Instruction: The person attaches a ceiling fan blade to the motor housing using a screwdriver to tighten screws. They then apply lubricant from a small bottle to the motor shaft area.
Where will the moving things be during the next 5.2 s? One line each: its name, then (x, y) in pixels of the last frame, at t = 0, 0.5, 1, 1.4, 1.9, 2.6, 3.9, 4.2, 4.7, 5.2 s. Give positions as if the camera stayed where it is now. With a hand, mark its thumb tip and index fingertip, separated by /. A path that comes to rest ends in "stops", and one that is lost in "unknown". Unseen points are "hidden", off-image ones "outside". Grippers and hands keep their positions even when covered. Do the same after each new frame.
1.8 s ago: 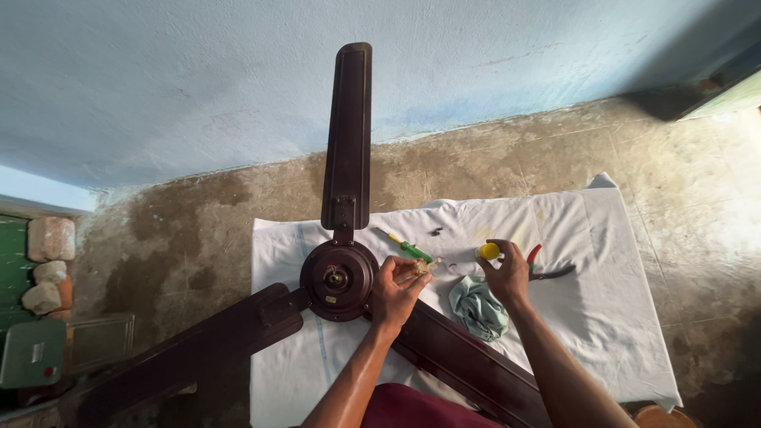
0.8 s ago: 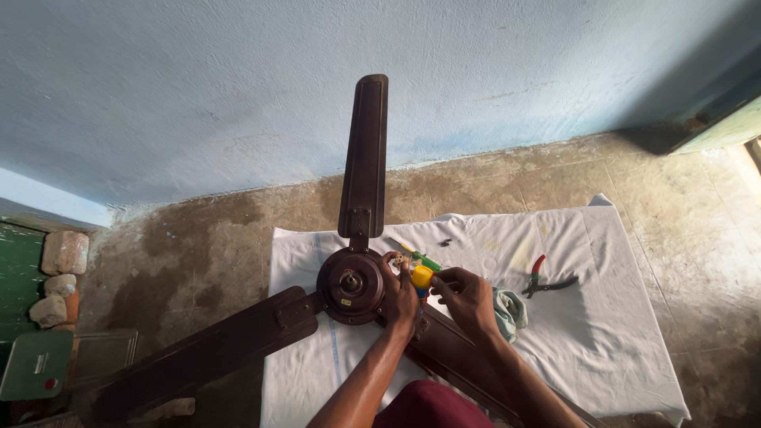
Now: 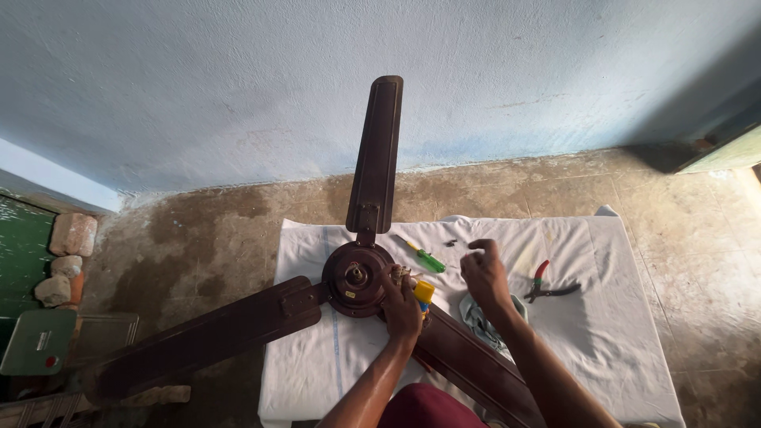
yellow plastic cap: (423, 291) (433, 283) (441, 271) (447, 265) (468, 256) (478, 257) stops
small blue and yellow spray can: (422, 308) (427, 301) (428, 295) (428, 290) (429, 285) (411, 294) (422, 297) (424, 293) (418, 290) (461, 285)
small beige fan part with metal terminals: (401, 273) (408, 268) (418, 256) (426, 250) (415, 257) (405, 264) (415, 258) (410, 256) (400, 261) (407, 264)
left hand: (405, 276)/(397, 265) (413, 269)/(405, 256) (422, 257)/(414, 248) (432, 257)/(419, 244) (418, 255)/(411, 248) (401, 265)/(419, 270) (418, 266)/(415, 250) (421, 267)/(412, 247) (409, 265)/(422, 265) (415, 269)/(419, 266)
right hand: (467, 257)/(468, 249) (427, 287)/(434, 292) (439, 279)/(443, 281) (446, 272)/(449, 273) (470, 259)/(470, 269) (486, 272)/(486, 263) (434, 274)/(438, 270) (431, 276)/(435, 271) (425, 305)/(432, 265) (468, 287)/(467, 261)

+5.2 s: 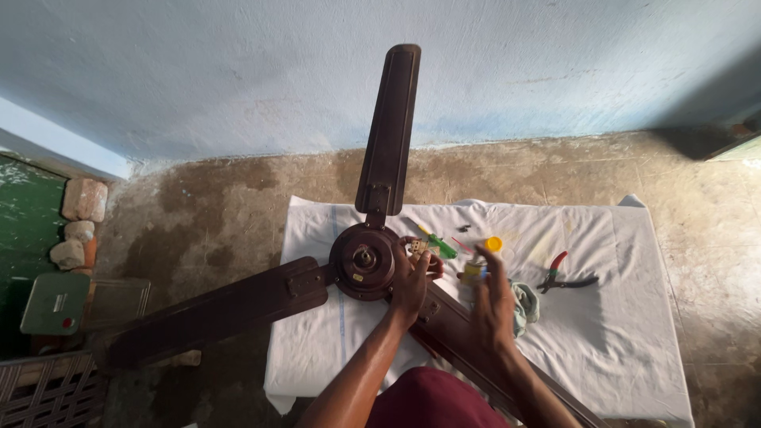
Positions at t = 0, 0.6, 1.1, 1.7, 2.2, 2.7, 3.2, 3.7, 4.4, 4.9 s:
small blue and yellow spray can: (473, 273) (482, 279) (478, 281) (476, 280) (480, 277) (478, 278) (479, 277) (476, 279) (477, 278) (490, 276)
small beige fan part with metal terminals: (417, 248) (435, 247) (433, 246) (433, 246) (431, 246) (434, 248) (434, 249) (434, 247) (438, 250) (431, 242)
left hand: (425, 254)/(430, 251) (444, 253)/(440, 236) (440, 253)/(438, 233) (439, 255)/(438, 235) (438, 254)/(436, 235) (441, 254)/(439, 236) (440, 254)/(438, 235) (440, 254)/(438, 233) (443, 257)/(443, 237) (435, 249)/(432, 233)
right hand: (481, 276)/(481, 249) (470, 272)/(476, 255) (465, 277)/(470, 259) (464, 275)/(470, 257) (469, 269)/(475, 252) (466, 269)/(472, 252) (467, 267)/(472, 251) (464, 271)/(469, 253) (465, 269)/(471, 252) (476, 268)/(481, 252)

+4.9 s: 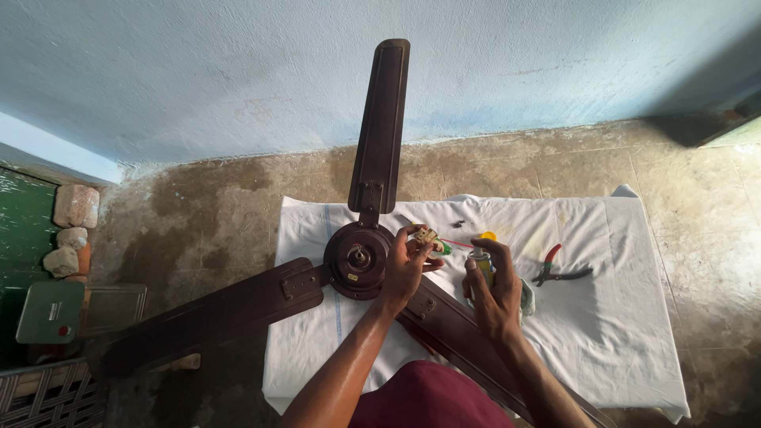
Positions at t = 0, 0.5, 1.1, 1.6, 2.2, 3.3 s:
small blue and yellow spray can: (482, 269) (480, 265) (511, 233) (487, 240) (487, 240) hidden
small beige fan part with metal terminals: (424, 238) (428, 246) (414, 258) (428, 263) (439, 279) (438, 268)
grey-green rag: (527, 300) (527, 300) (527, 300) (492, 286) (471, 264) (476, 274)
thin red spray straw: (458, 243) (458, 241) (514, 208) (489, 217) stops
left hand: (429, 244)/(425, 229) (432, 250)/(431, 239) (421, 261)/(420, 255) (433, 265)/(436, 261) (445, 282)/(451, 278) (444, 268)/(447, 259)
right hand: (469, 262)/(473, 246) (470, 259)/(474, 243) (495, 240)/(510, 219) (501, 302)/(506, 297) (463, 280)/(471, 263) (476, 269)/(481, 245)

